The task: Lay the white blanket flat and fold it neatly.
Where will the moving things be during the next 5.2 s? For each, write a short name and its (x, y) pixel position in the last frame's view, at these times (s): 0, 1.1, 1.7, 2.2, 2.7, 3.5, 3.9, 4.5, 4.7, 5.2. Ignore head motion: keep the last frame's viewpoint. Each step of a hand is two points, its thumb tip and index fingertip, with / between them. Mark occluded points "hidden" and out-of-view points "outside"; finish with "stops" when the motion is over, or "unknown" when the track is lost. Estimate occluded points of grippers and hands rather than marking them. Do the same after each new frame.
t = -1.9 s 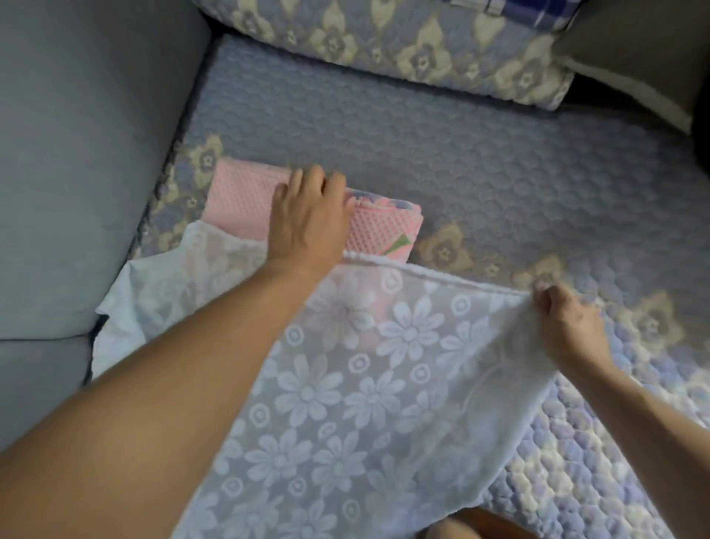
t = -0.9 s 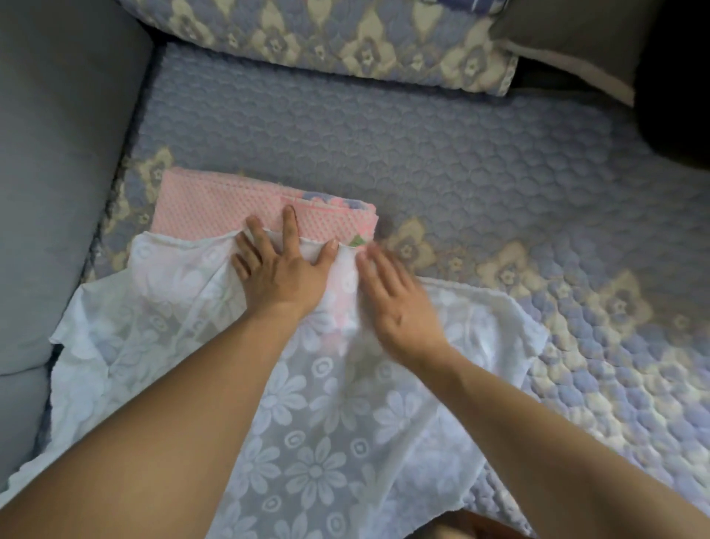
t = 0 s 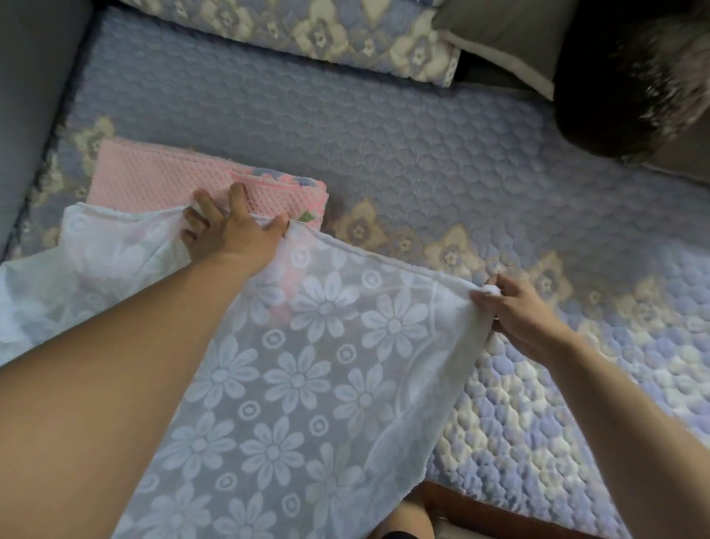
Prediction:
white floral lace blanket: (277, 389) hidden hidden hidden outside hidden hidden hidden hidden hidden
left hand: (283, 216)/(235, 187) outside outside outside outside outside unknown

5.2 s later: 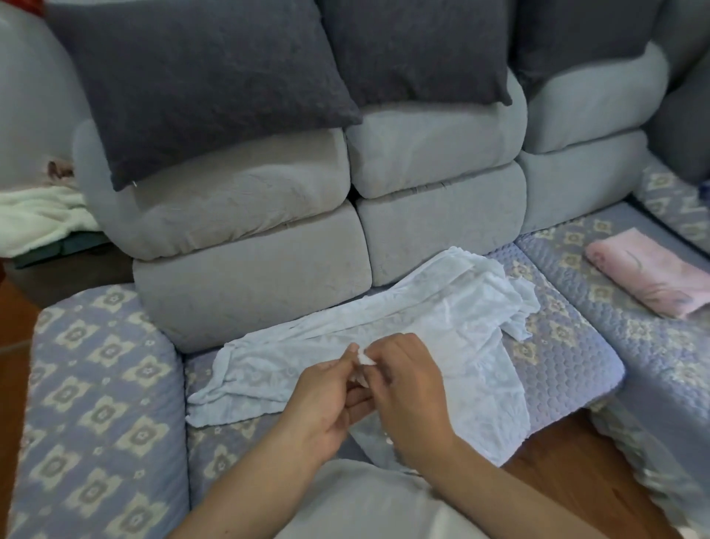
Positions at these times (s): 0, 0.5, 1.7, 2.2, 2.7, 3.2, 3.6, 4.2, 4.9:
white floral lace blanket: (410, 328) (383, 344) (372, 379) (369, 393) (366, 373) (374, 373) (378, 375) (381, 358) (381, 354)
left hand: (359, 346)/(375, 371) (341, 348)/(356, 361) (411, 269)/(402, 278) (407, 270)/(396, 274) (439, 202)/(430, 227) (432, 193)/(429, 217) (432, 205)/(431, 225) (456, 264)/(435, 265) (442, 246)/(454, 261)
right hand: (367, 362)/(368, 367) (346, 389)/(331, 356) (410, 294)/(398, 288) (400, 300)/(401, 290) (426, 268)/(424, 268) (425, 289)/(434, 280) (420, 295)/(436, 281) (414, 322)/(436, 315) (428, 288)/(434, 299)

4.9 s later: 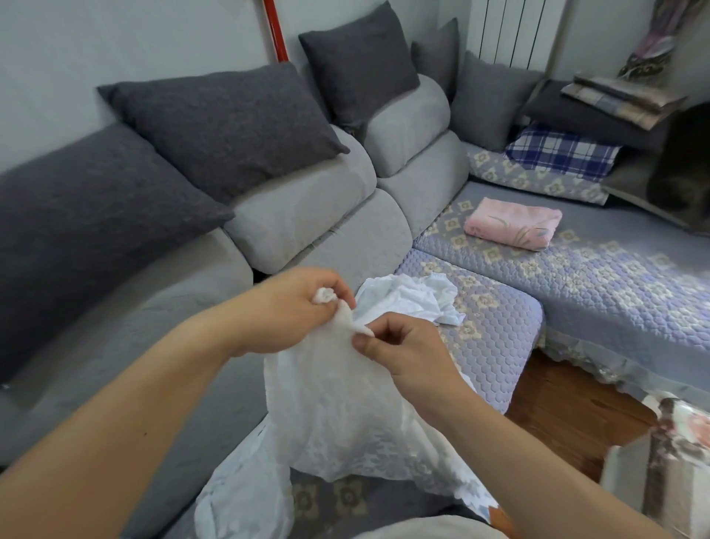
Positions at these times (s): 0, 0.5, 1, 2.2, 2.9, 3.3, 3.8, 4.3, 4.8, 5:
white floral lace blanket: (338, 417) (342, 415) (346, 415) (344, 394) (352, 399) (356, 409) (324, 385) (326, 318) (292, 341) (310, 345)
left hand: (341, 300)/(355, 307) (351, 312)/(343, 319) (357, 317)/(344, 323) (317, 278)/(318, 278) (341, 297)/(340, 306) (371, 319)/(351, 338) (357, 255)/(328, 274) (321, 127)/(332, 141) (299, 167)/(312, 176) (298, 171)/(314, 183)
right hand: (349, 338)/(357, 344) (367, 353)/(370, 356) (373, 358)/(375, 353) (386, 348)/(403, 355) (385, 350)/(396, 351) (380, 346)/(382, 338) (381, 340)/(393, 313) (346, 214)/(348, 186) (314, 306)/(314, 296) (330, 310)/(339, 279)

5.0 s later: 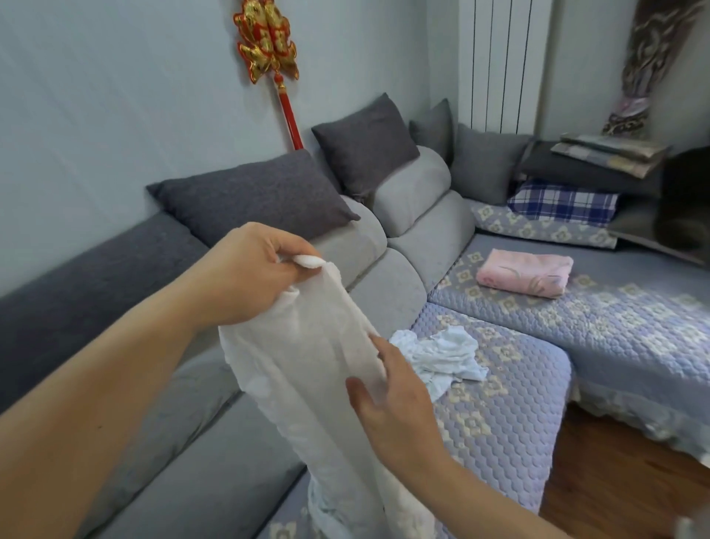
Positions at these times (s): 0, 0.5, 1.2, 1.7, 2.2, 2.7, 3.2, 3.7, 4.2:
white floral lace blanket: (333, 411) (332, 421) (329, 419) (335, 421) (329, 424) (338, 451) (353, 430) (346, 427) (327, 292)
left hand: (317, 259)/(331, 268) (310, 279)/(317, 287) (298, 271)/(309, 277) (301, 286)/(311, 287) (300, 287)/(309, 291) (364, 348)/(351, 336) (291, 286)/(271, 301) (224, 303)/(215, 330) (6, 142)/(17, 184)
right hand: (350, 376)/(356, 346) (350, 355)/(359, 349) (349, 349)/(366, 356) (360, 352)/(380, 340) (349, 353)/(354, 355) (344, 357)/(358, 354) (429, 430)/(446, 421) (498, 378)/(508, 393) (418, 81)/(415, 82)

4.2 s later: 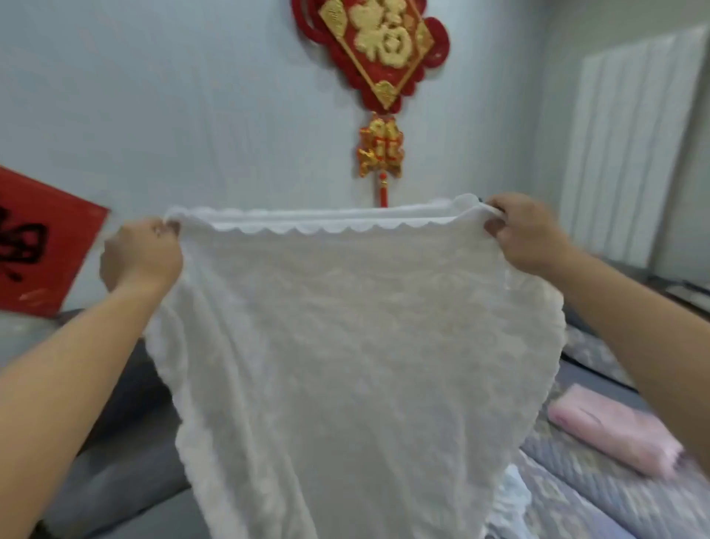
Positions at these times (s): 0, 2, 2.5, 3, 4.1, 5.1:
white floral lace blanket: (355, 389) outside outside outside outside outside
left hand: (171, 217)/(166, 242) (611, 240)/(599, 247) (651, 485)/(634, 481) (644, 176)/(619, 192) (691, 438)/(708, 448) outside

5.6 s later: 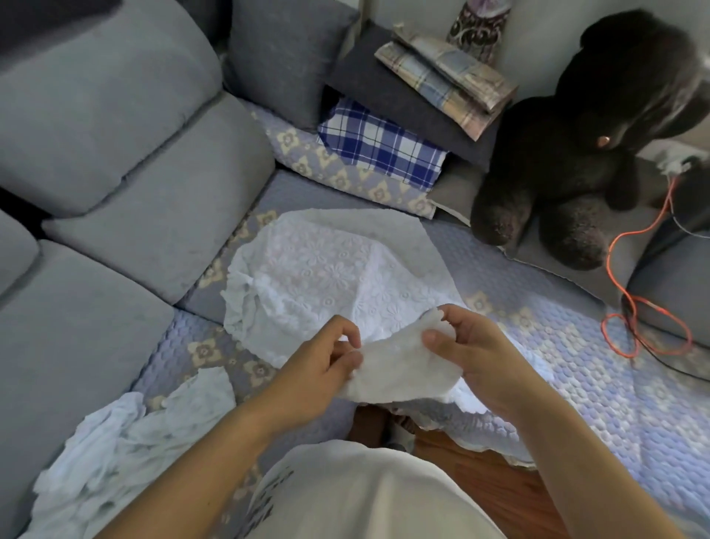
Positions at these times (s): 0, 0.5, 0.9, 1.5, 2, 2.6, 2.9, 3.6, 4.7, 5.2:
white floral lace blanket: (361, 306) (344, 303) (345, 305) (345, 306) (351, 311) (343, 310) (339, 308) (345, 311) (360, 303) (357, 307)
left hand: (361, 351)/(361, 350) (372, 381)/(352, 380) (366, 382)/(370, 375) (352, 371)/(368, 358) (365, 373)/(361, 382) (355, 372)/(355, 370) (321, 347)/(317, 381) (356, 358)/(343, 365) (322, 316)/(326, 312) (323, 316)/(341, 290)
right hand: (422, 327)/(414, 327) (400, 327)/(414, 349) (395, 348)/(419, 363) (399, 334)/(394, 339) (413, 329)/(414, 352) (464, 289)/(459, 309) (449, 291)/(438, 306) (420, 283)/(412, 292) (416, 264)/(418, 279) (391, 285)/(388, 293)

